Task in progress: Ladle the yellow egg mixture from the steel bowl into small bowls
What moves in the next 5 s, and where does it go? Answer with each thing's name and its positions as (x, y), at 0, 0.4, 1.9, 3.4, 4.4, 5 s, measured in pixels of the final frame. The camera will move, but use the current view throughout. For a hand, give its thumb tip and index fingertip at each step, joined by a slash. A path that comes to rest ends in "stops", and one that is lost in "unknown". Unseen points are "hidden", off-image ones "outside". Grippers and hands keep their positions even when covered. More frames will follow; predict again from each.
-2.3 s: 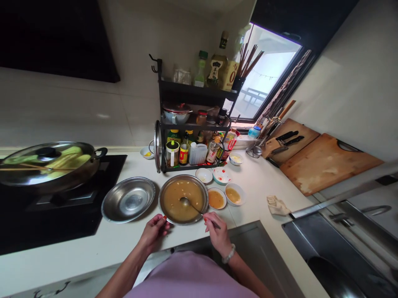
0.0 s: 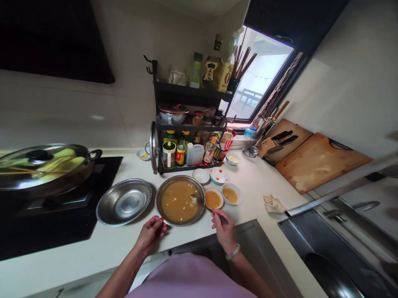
steel ladle: (207, 209) (212, 207) (219, 201) (243, 196) (213, 207) (248, 201)
right hand: (216, 213)/(213, 211) (226, 207)/(225, 208) (233, 213)/(229, 210) (250, 216)/(246, 211) (229, 208)/(228, 209) (264, 203)/(263, 206)

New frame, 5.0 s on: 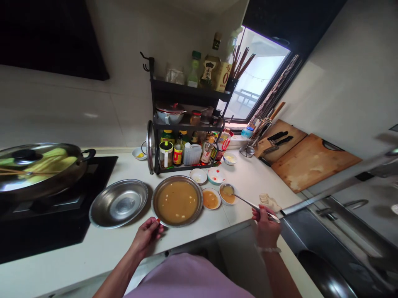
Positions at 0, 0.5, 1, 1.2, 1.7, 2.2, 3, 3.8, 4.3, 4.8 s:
steel ladle: (245, 201) (235, 197) (205, 208) (209, 206) (237, 202) (238, 196) (210, 207) (246, 200) (219, 201) (207, 211)
right hand: (260, 204)/(259, 206) (245, 213)/(243, 210) (216, 213)/(213, 211) (223, 207)/(221, 207) (253, 203)/(252, 205) (245, 215)/(241, 211) (224, 209)/(223, 209) (257, 206)/(256, 206) (233, 215)/(231, 211) (221, 211)/(219, 212)

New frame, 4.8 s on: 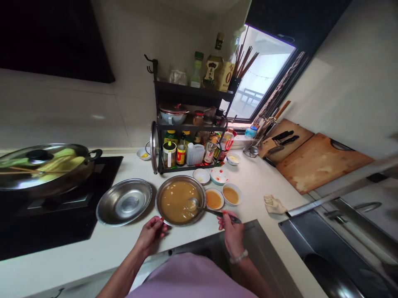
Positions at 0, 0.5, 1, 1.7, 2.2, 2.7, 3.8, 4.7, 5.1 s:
steel ladle: (210, 211) (231, 205) (249, 200) (203, 212) (215, 209) (252, 204) (215, 200) (228, 193) (242, 181)
right hand: (224, 211)/(222, 213) (246, 207)/(245, 208) (258, 213)/(255, 209) (212, 220)/(209, 218) (231, 209)/(230, 210) (263, 207)/(261, 208) (228, 197)/(226, 199) (239, 188)/(235, 190) (252, 178)/(249, 180)

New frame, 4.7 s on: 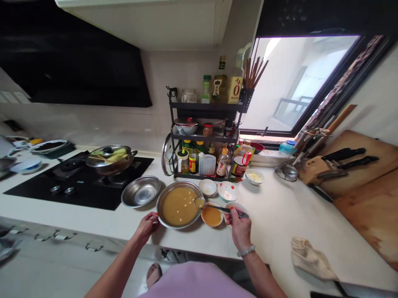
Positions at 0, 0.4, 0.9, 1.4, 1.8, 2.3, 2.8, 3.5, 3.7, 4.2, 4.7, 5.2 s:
steel ladle: (217, 208) (242, 200) (226, 198) (203, 212) (215, 205) (240, 198) (205, 201) (206, 205) (205, 204) (201, 209) (213, 205) (239, 196)
right hand: (231, 206)/(229, 207) (254, 199)/(254, 202) (233, 212)/(230, 207) (215, 210)/(214, 211) (228, 204)/(226, 206) (249, 199)/(249, 200) (214, 212)/(207, 209) (215, 206)/(213, 205) (212, 209)/(209, 207) (211, 205)/(210, 207) (224, 202)/(224, 205) (248, 196)/(248, 198)

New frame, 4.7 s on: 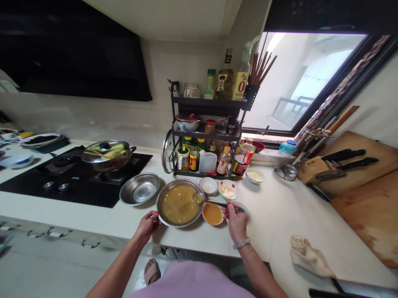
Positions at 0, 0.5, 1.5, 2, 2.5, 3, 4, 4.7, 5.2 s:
steel ladle: (216, 204) (242, 196) (200, 211) (215, 206) (243, 196) (227, 193) (213, 205) (242, 196) (206, 204)
right hand: (228, 201)/(227, 204) (251, 196)/(251, 197) (208, 210)/(205, 210) (226, 204)/(226, 206) (254, 197)/(254, 199) (238, 208)/(232, 203) (225, 204)/(225, 206) (249, 201)/(247, 199) (214, 212)/(210, 210)

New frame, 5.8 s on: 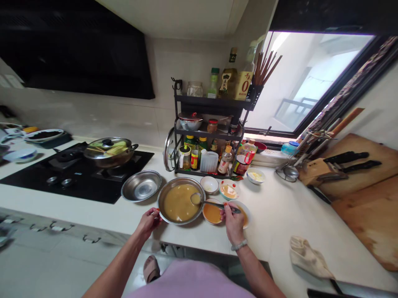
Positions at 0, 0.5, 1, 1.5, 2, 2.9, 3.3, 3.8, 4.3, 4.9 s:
steel ladle: (213, 203) (238, 195) (240, 191) (204, 210) (212, 205) (238, 191) (206, 202) (210, 205) (228, 199) (242, 194)
right hand: (225, 202)/(224, 205) (252, 195)/(252, 197) (247, 206)/(241, 202) (211, 212)/(208, 211) (224, 203)/(224, 205) (244, 206)/(239, 202) (215, 213)/(210, 211) (223, 204)/(222, 205) (243, 198)/(242, 200) (248, 207)/(242, 203)

